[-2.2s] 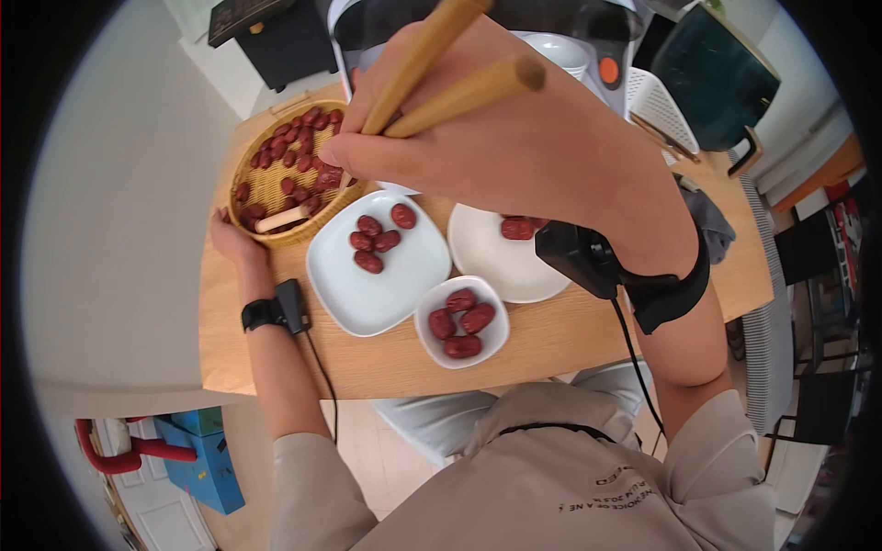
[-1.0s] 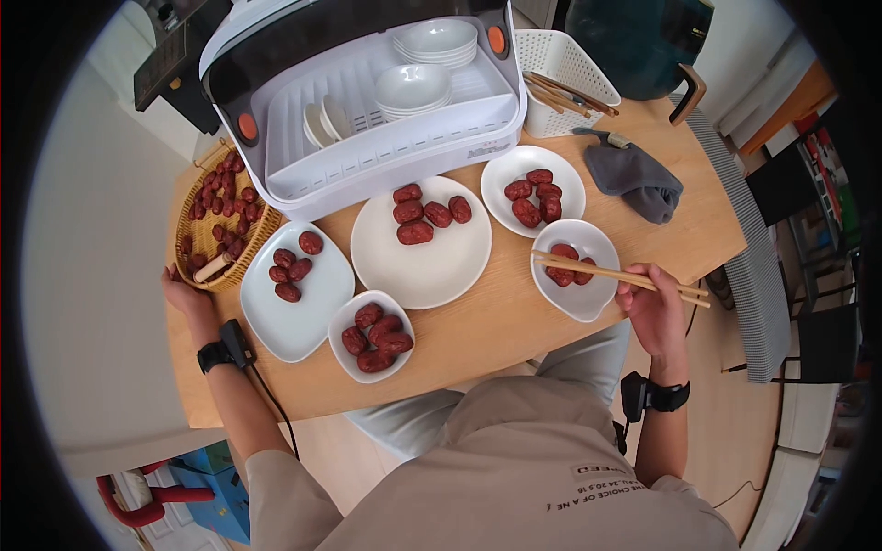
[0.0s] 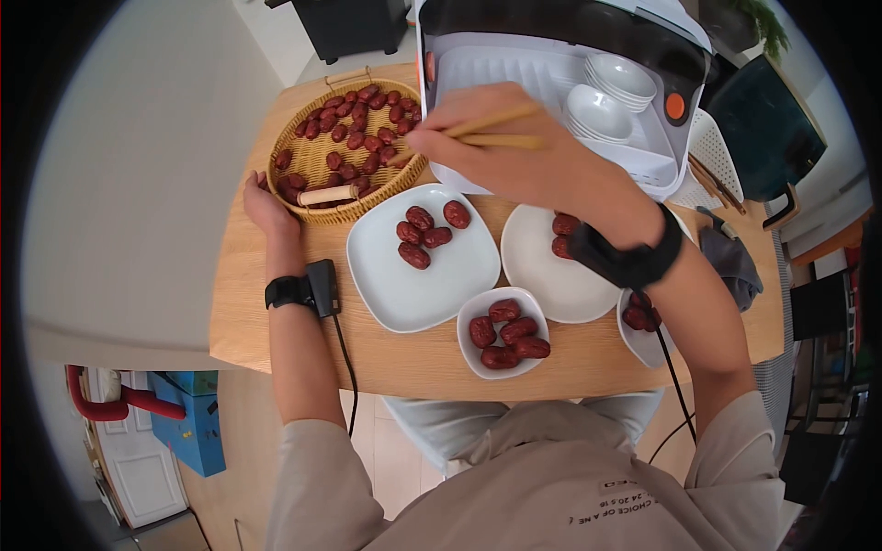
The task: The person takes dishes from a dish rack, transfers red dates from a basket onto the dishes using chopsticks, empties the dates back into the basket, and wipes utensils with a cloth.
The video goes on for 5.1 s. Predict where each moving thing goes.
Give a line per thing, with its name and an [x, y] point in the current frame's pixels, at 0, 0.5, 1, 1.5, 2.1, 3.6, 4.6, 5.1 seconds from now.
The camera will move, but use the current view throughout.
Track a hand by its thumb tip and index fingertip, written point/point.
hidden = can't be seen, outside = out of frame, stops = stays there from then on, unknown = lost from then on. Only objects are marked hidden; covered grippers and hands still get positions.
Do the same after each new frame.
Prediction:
red date: hidden hidden [461, 162] [655, 335] hidden [644, 339] stops
pair of bamboo chopsticks: [448, 141] [368, 149] [633, 177] [734, 359] [391, 120] [740, 327] [780, 242] [759, 219]
left hand: [252, 174]/[267, 169] [252, 175]/[264, 170] [251, 173]/[266, 169] [255, 174]/[275, 166] [254, 175]/[265, 169] [253, 180]/[274, 167] [683, 324]/[720, 197] [614, 260]/[644, 189]
right hand: [426, 141]/[440, 148] [352, 165]/[376, 170] [597, 177]/[589, 170] [742, 360]/[734, 354] [354, 137]/[378, 142] [746, 318]/[732, 325] [783, 242]/[763, 224] [769, 201]/[746, 201]

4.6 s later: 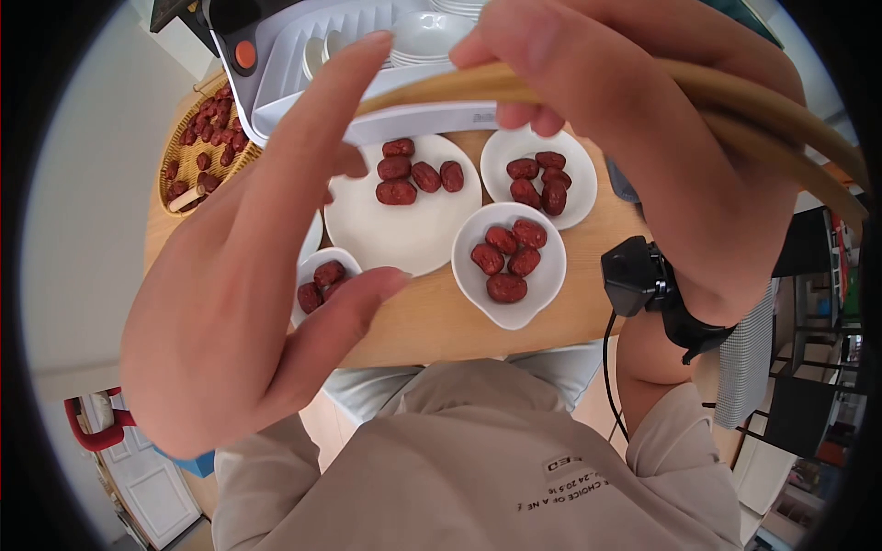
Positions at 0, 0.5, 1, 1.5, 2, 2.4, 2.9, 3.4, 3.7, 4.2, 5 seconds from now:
pair of bamboo chopsticks: [593, 85] [525, 71] [272, 172] hidden hidden hidden hidden hidden hidden hidden [347, 55]
gray cloth: [620, 182] [620, 182] [620, 182] [664, 199] outside [417, 77] [510, 37] outside outside [525, 36] [742, 166]
left hand: [379, 284]/[369, 60] [284, 212]/[294, 113] [298, 283]/[397, 125] [324, 254]/[359, 193] [289, 204]/[336, 140] [210, 136]/[235, 23] [230, 103]/[277, 4] [228, 69]/[249, 21] unknown
right hand: [593, 79]/[531, 62] [512, 10]/[477, 40] [437, 258]/[425, 184] [701, 217]/[704, 195] unknown

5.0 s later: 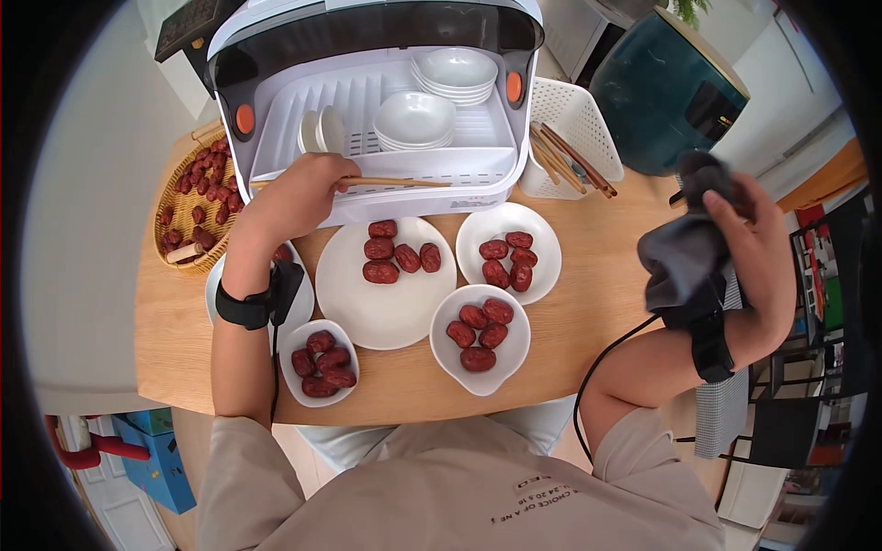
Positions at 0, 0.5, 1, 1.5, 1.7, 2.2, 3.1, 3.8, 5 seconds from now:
pair of bamboo chopsticks: [351, 180] [360, 172] [427, 208] stops
pair of bamboo chopsticks: hidden hidden [545, 138] [564, 151] [620, 197] [467, 260] [454, 284] [385, 322] [491, 296]
gray cloth: [689, 245] [591, 277] stops
left hand: [330, 185]/[353, 175] [346, 184]/[358, 177] [345, 185]/[359, 174] [342, 194]/[350, 181] [375, 262]/[384, 219] [438, 267]/[468, 282] [454, 331]/[489, 287] [398, 414]/[428, 397] [426, 309]/[477, 234]
right hand: [716, 190]/[718, 181] [564, 189]/[585, 166] [563, 154]/[559, 147] [593, 177]/[586, 170] [683, 273]/[680, 252] [588, 378]/[592, 352] [499, 360]/[507, 310] [491, 374]/[518, 304] [563, 349]/[568, 340]

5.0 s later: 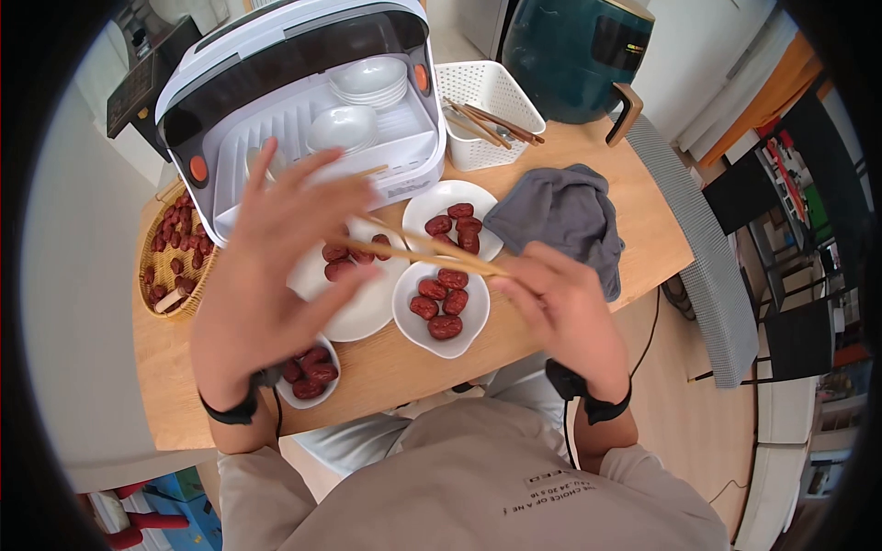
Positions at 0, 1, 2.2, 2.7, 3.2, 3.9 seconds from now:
pair of bamboo chopsticks: [420, 252] [345, 249] [297, 177] [261, 219] [323, 176] [317, 189]
gray cloth: [562, 220] [571, 227] [555, 228] [405, 267] [606, 255] [576, 259]
left hand: [349, 263]/[368, 189] [321, 264]/[354, 236] [291, 223]/[311, 203] [293, 246]/[308, 213] [288, 187]/[293, 178] [288, 210]/[307, 198]
right hand: [502, 284]/[505, 275] [593, 236]/[588, 240] [630, 226]/[622, 203] [411, 315]/[420, 255] [629, 227]/[654, 202] [552, 214]/[556, 183]

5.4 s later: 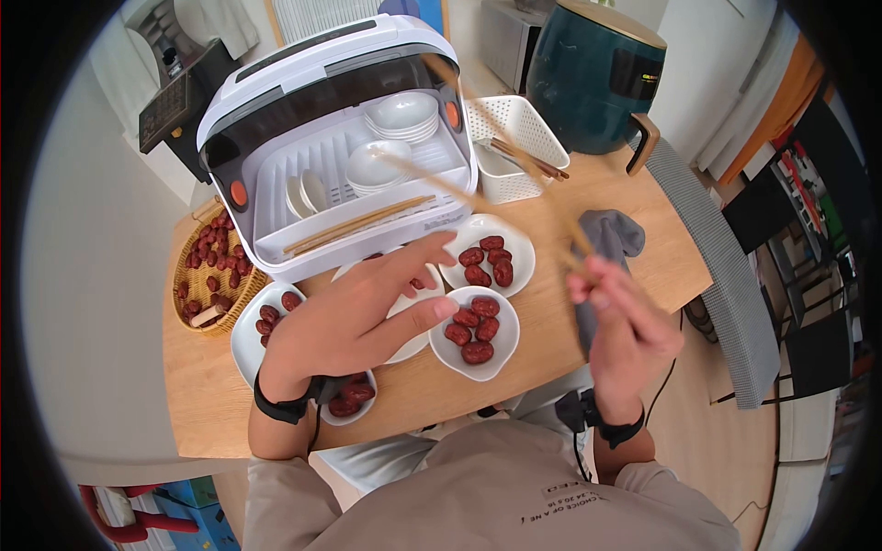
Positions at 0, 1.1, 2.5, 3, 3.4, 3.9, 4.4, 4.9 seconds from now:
pair of bamboo chopsticks: [510, 186] [398, 244] [383, 256] [307, 269] [343, 199] [358, 218] [352, 225] [352, 225]
dark and light chopstick pair: [531, 160] [531, 160] [531, 160] [531, 160] [531, 160] [531, 160] [531, 158] [599, 208]
gray cloth: [606, 255] [621, 273] [599, 281] [422, 329] [589, 259] [589, 279] stops
left hand: [434, 303]/[445, 244] [382, 265]/[391, 239] [376, 278]/[388, 266] [330, 256]/[334, 240] [322, 220]/[332, 210] [317, 234]/[337, 220] [323, 233]/[336, 214] [423, 288]/[433, 244]
right hand: [596, 294]/[593, 272] [659, 265]/[657, 265] [655, 282]/[658, 258] [447, 352]/[459, 297] [620, 259]/[630, 233] [606, 222]/[615, 192] [563, 179]/[560, 166] [655, 255]/[656, 238]

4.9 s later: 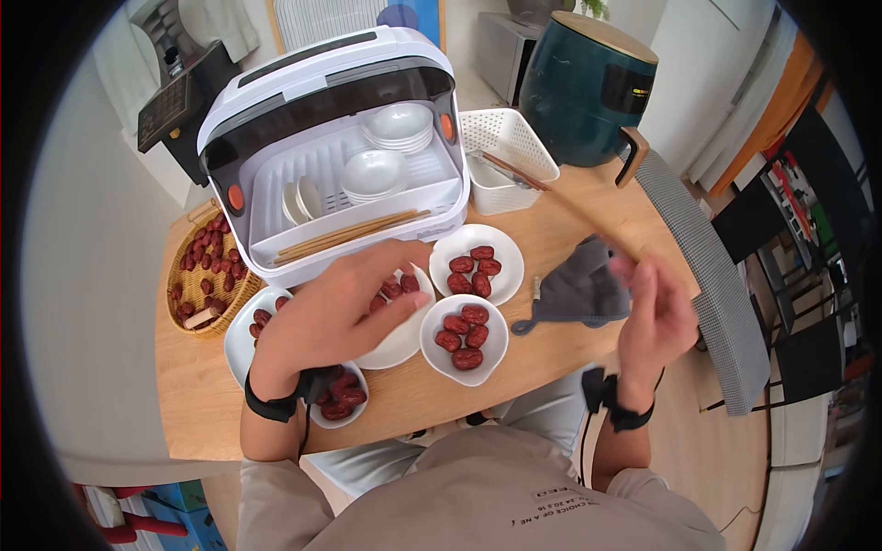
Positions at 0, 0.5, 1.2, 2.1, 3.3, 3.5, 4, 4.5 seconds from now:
dark and light chopstick pair: [586, 220] [404, 238] [416, 255] [426, 287] [337, 205] [342, 228] [352, 231] [356, 229]
dark and light chopstick pair: [510, 169] [510, 169] [510, 169] [510, 169] [510, 169] [510, 169] [510, 169] [530, 148]
gray cloth: [582, 287] [582, 287] [637, 267] [553, 309] [609, 293] [586, 312] [579, 316] [579, 316]
left hand: [417, 295]/[427, 253] [400, 242]/[431, 250] [398, 276]/[409, 249] [398, 304]/[409, 283] [308, 219]/[321, 207] [310, 236]/[326, 223] [309, 242]/[332, 231] [344, 244]/[353, 223]
right hand: [640, 265]/[641, 249] [512, 343]/[513, 324] [693, 278]/[687, 270] [598, 286]/[597, 276] [614, 280]/[621, 261] [608, 271]/[613, 251] [552, 208]/[553, 177] [575, 182]/[575, 169]

